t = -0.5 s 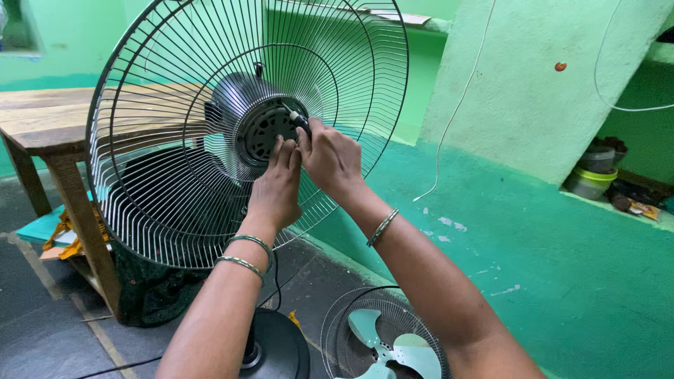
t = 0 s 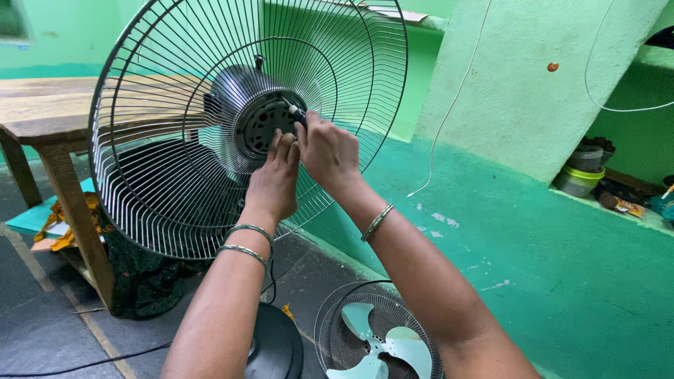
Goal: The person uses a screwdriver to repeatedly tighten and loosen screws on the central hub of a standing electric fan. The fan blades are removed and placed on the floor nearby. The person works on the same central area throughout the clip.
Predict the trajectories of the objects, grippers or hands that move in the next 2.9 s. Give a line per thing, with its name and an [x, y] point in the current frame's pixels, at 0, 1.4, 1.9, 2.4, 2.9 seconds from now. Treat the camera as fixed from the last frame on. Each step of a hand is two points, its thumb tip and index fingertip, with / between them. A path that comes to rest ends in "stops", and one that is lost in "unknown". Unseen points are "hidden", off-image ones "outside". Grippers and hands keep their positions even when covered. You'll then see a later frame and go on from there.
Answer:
small black and white screwdriver: [297, 113] [294, 115] [294, 113] [291, 114] [252, 153]
left hand: [281, 189]/[294, 141] [281, 189]/[293, 145] [286, 193]/[294, 136] [280, 191]/[293, 138] [296, 169]/[293, 144]
right hand: [297, 125]/[312, 123] [294, 125]/[311, 127] [292, 122]/[310, 129] [292, 113]/[296, 139] [261, 170]/[265, 146]

